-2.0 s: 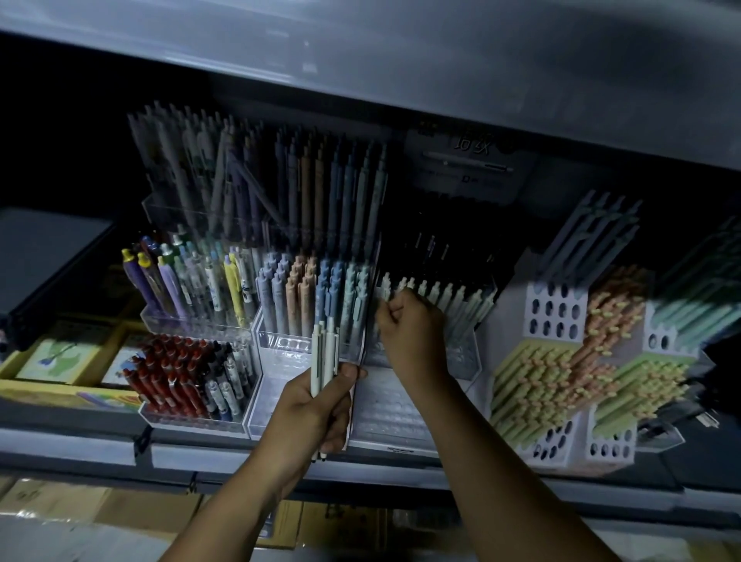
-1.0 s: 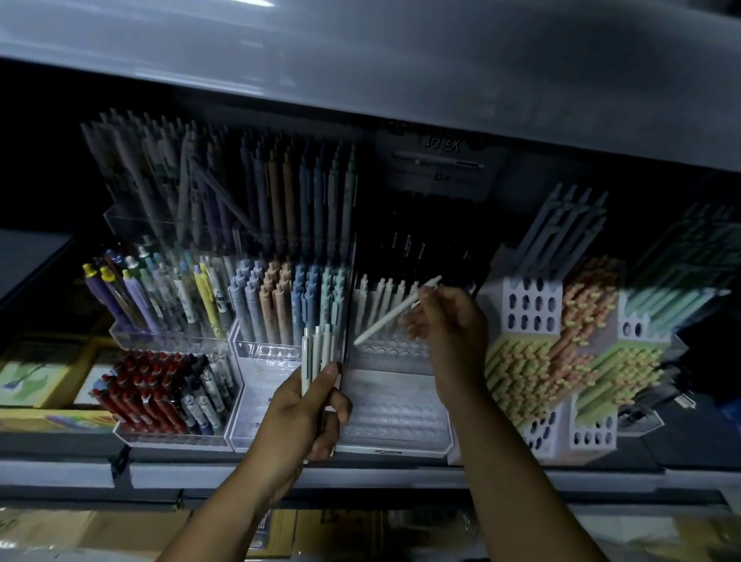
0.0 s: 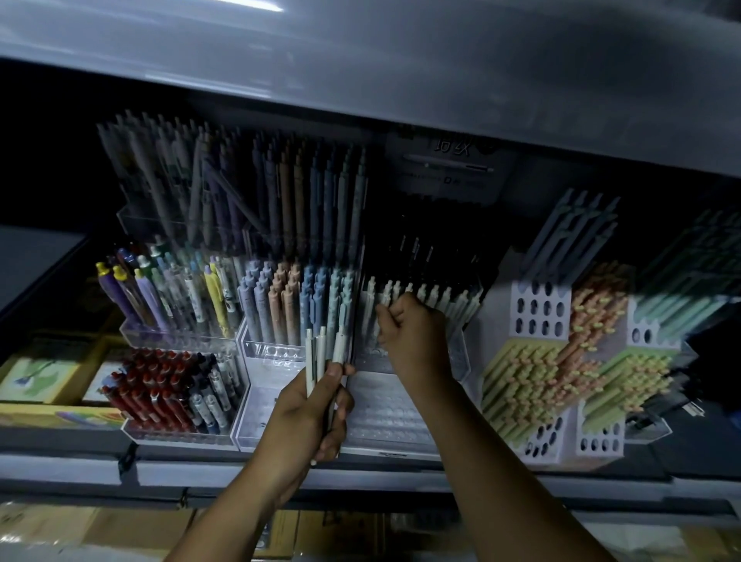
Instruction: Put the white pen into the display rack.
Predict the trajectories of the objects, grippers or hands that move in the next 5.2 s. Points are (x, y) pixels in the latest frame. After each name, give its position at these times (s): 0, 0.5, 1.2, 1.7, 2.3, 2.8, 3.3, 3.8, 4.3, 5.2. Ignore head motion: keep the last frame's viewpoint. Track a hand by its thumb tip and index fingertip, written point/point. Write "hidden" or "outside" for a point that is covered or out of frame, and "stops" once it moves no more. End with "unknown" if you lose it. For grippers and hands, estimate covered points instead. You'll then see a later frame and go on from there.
bunch of white pens: (323, 373) (326, 372) (318, 371) (319, 368) (323, 371) (329, 367) (322, 360) (328, 357) (337, 349) hidden
white pen: (339, 357) (344, 358) (380, 338) (403, 308) (400, 308) hidden hidden hidden hidden hidden
white pen: hidden hidden hidden hidden hidden (338, 354) (400, 325) (414, 314) (409, 316) hidden
left hand: (335, 365)/(355, 373) (338, 364)/(360, 380) (337, 362)/(355, 393) (323, 372)/(335, 387) (332, 366)/(345, 379) (334, 367)/(342, 390) (331, 365)/(348, 360) (334, 367)/(354, 357) (339, 367)/(349, 374) (367, 374)/(377, 372)
right hand: (382, 305)/(397, 326) (365, 332)/(371, 353) (412, 308)/(404, 320) (425, 285)/(423, 301) (401, 307)/(407, 322) (351, 344)/(354, 362) (426, 309)/(425, 319) (423, 305)/(430, 322) (410, 315)/(417, 330) (429, 315)/(421, 321)

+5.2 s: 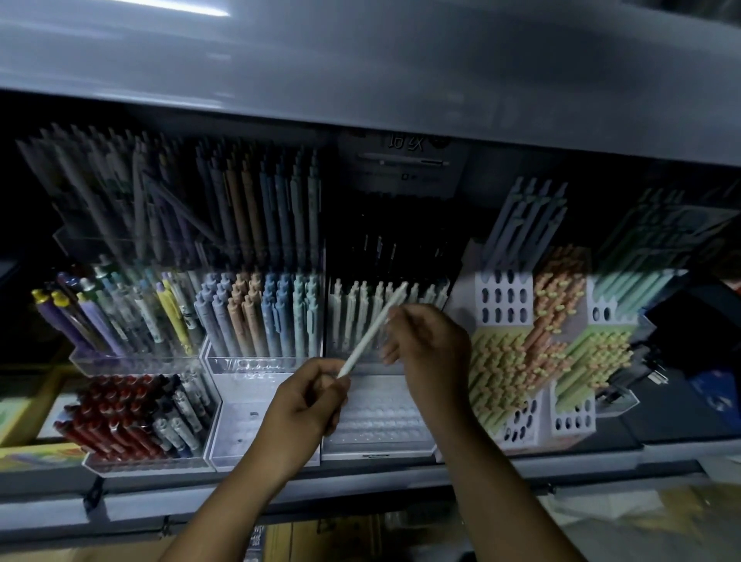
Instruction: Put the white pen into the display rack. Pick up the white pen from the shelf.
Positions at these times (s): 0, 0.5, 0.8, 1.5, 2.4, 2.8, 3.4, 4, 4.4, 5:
white pen: (372, 334) (394, 311) (391, 315) hidden hidden hidden hidden hidden hidden hidden
left hand: (339, 379)/(349, 375) (318, 371)/(328, 368) (318, 367)/(326, 366) (248, 526)/(209, 470) unknown
right hand: (396, 313)/(388, 320) (406, 301)/(408, 324) (395, 313)/(407, 331) (314, 448)/(305, 392) unknown

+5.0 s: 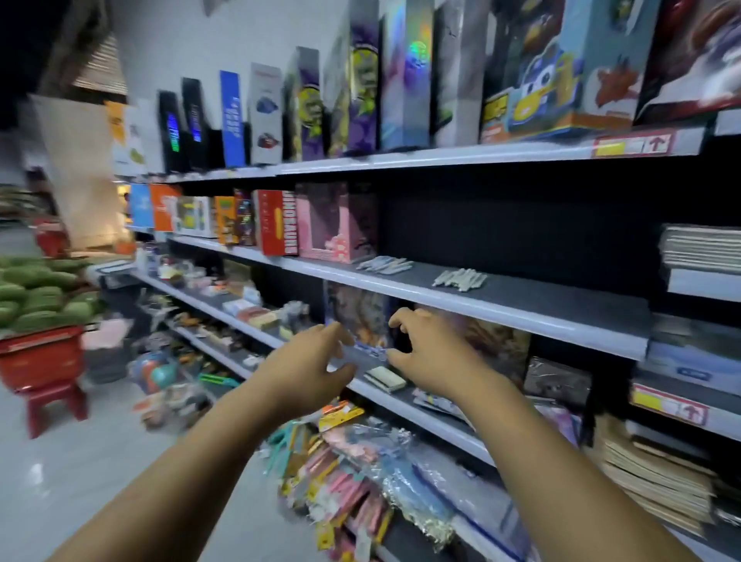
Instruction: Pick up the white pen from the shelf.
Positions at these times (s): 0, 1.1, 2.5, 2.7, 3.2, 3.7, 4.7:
large bunch of white pens: (452, 278) (452, 278) (439, 278) (439, 276) (442, 277) (437, 244) (438, 252)
left hand: (357, 361)/(352, 344) (445, 281)/(447, 265) (449, 275)/(456, 262) (450, 275)/(455, 262) (452, 278)/(455, 266) (447, 245)/(444, 244) (446, 265)/(451, 258)
right hand: (388, 348)/(392, 329) (477, 272)/(484, 274) (474, 274)/(476, 280) (475, 274)/(476, 279) (475, 274)/(476, 277) (475, 267)/(477, 271) (427, 245)/(436, 245)

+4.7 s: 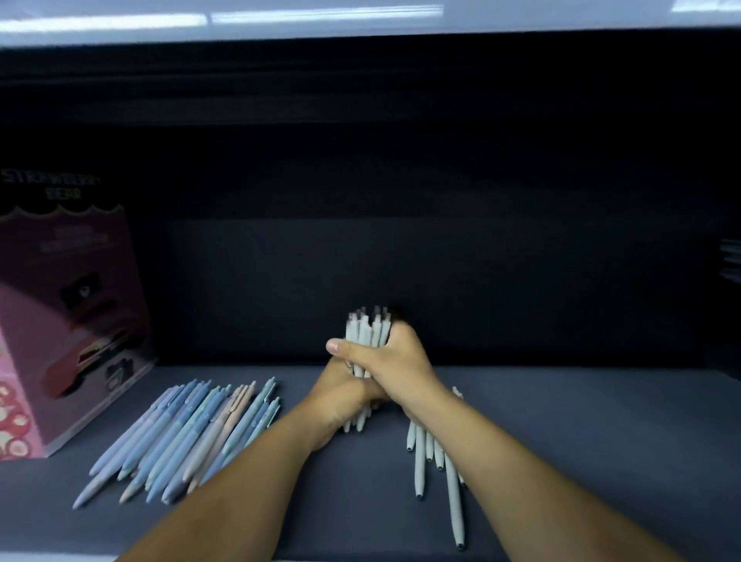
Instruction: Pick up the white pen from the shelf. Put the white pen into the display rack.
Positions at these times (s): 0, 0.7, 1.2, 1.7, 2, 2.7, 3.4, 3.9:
large bunch of white pens: (364, 362) (461, 369) outside hidden hidden hidden hidden hidden
left hand: (387, 388)/(395, 366) (485, 430)/(483, 414) outside unknown
right hand: (328, 346)/(347, 339) (440, 313)/(440, 310) outside unknown

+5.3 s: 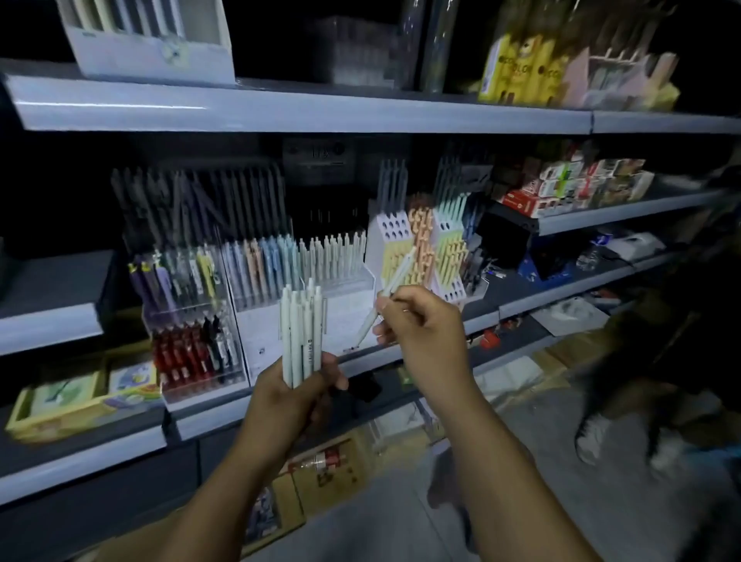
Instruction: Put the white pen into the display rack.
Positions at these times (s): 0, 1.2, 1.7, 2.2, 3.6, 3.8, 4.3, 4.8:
large bunch of white pens: (302, 345) (311, 266) (300, 262) (303, 266) (292, 272) stops
white pen: (386, 297) (345, 255) (344, 258) (346, 260) (347, 245) (349, 243) (352, 254) hidden
left hand: (330, 363)/(333, 374) (327, 269)/(338, 280) (315, 269)/(327, 275) (317, 272)/(326, 281) stops
right hand: (383, 300)/(384, 315) (347, 257)/(353, 261) (345, 265)/(354, 267) (356, 263)/(357, 266) (353, 245)/(362, 250) (353, 240)/(359, 244) (353, 256)/(359, 261) (355, 269)/(357, 273)

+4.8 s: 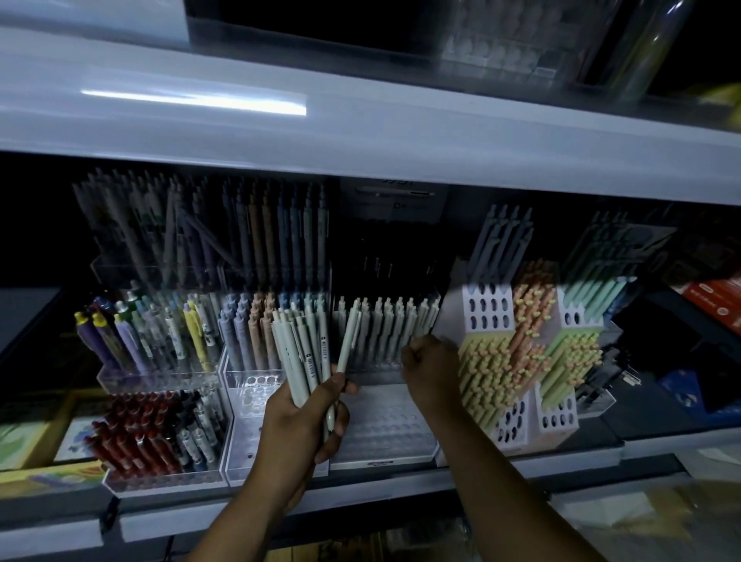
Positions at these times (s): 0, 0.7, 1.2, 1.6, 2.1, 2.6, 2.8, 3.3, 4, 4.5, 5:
white pen: (346, 345) (373, 353) (420, 327) (421, 323) (421, 329) hidden hidden hidden hidden hidden hidden
white pen: hidden hidden hidden hidden hidden (353, 356) (356, 357) (400, 329) (429, 333) stops
left hand: (333, 375)/(346, 389) (339, 387)/(350, 403) (340, 384)/(348, 411) (337, 378)/(344, 403) (339, 384)/(352, 404) (341, 385)/(357, 403) (343, 384)/(359, 402) (340, 386)/(351, 404) (335, 383)/(340, 411) (338, 390)/(344, 407) (337, 390)/(344, 416)
right hand: (412, 351)/(412, 364) (381, 346)/(377, 358) (434, 323)/(433, 343) (430, 320)/(427, 332) (413, 345)/(411, 355) (417, 344)/(414, 358) (381, 343)/(376, 354) (420, 315)/(414, 315) (443, 327)/(438, 342) (442, 328)/(438, 333) (430, 352)/(426, 361)

